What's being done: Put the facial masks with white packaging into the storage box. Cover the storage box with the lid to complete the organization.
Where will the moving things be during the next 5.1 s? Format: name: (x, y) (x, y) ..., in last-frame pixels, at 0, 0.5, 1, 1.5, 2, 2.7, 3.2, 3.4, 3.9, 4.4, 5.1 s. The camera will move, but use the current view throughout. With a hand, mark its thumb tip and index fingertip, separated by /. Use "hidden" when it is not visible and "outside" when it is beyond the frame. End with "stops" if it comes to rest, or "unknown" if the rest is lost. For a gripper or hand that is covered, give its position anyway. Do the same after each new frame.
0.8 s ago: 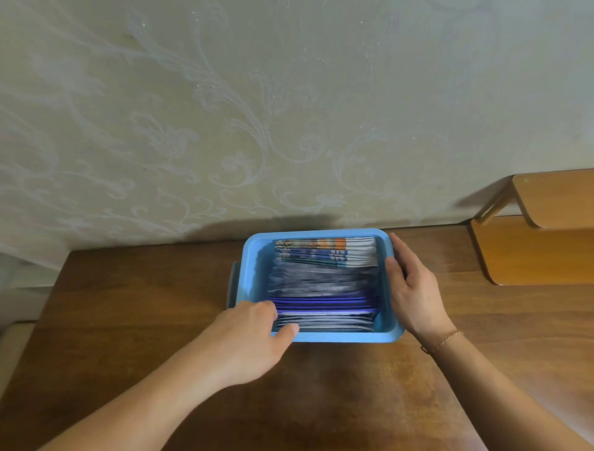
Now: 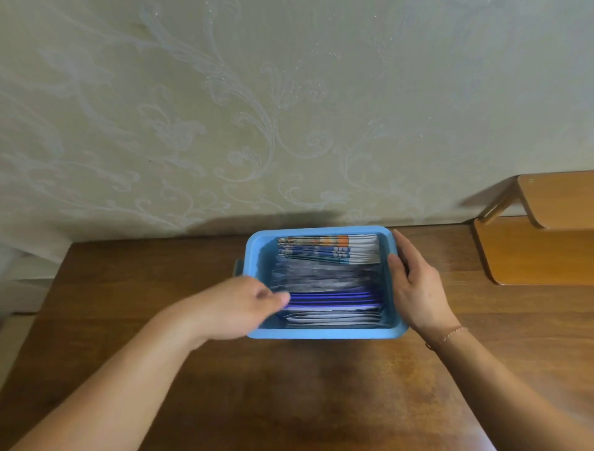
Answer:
left hand: (294, 292)/(275, 318) (291, 241)/(302, 269) (280, 233)/(289, 258) (292, 229)/(295, 259) (283, 261)/(300, 275) (282, 230)/(298, 253) (291, 234)/(308, 256) (291, 257)/(296, 260) (291, 308)/(282, 276) (280, 279)/(267, 266) (411, 320)/(410, 294)
right hand: (392, 253)/(389, 231) (392, 254)/(390, 231) (391, 254)/(390, 232) (395, 256)/(392, 234) (394, 255)/(393, 233) (397, 265)/(404, 244) (397, 265)/(390, 246) (397, 265)/(390, 247) (395, 265)/(389, 247) (400, 267)/(398, 245) outside

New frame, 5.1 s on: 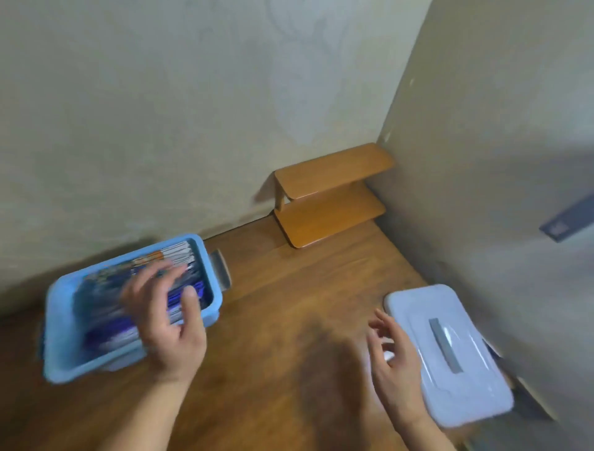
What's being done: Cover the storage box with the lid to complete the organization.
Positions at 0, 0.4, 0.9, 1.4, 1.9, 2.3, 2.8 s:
white box lid with gray handle: (447, 352) (458, 355) (376, 286) (111, 294) (119, 298) (123, 297) (124, 295)
left hand: (188, 285)/(186, 268) (423, 309)/(410, 280) (315, 258)/(304, 253) (45, 322)/(44, 334) (65, 335)/(50, 345) (70, 329)/(70, 326) (55, 325)/(36, 322)
right hand: (369, 331)/(371, 313) (467, 386)/(488, 404) (405, 309)/(431, 293) (173, 262)/(194, 233) (184, 269)/(202, 240) (183, 274)/(206, 268) (190, 265)/(212, 255)

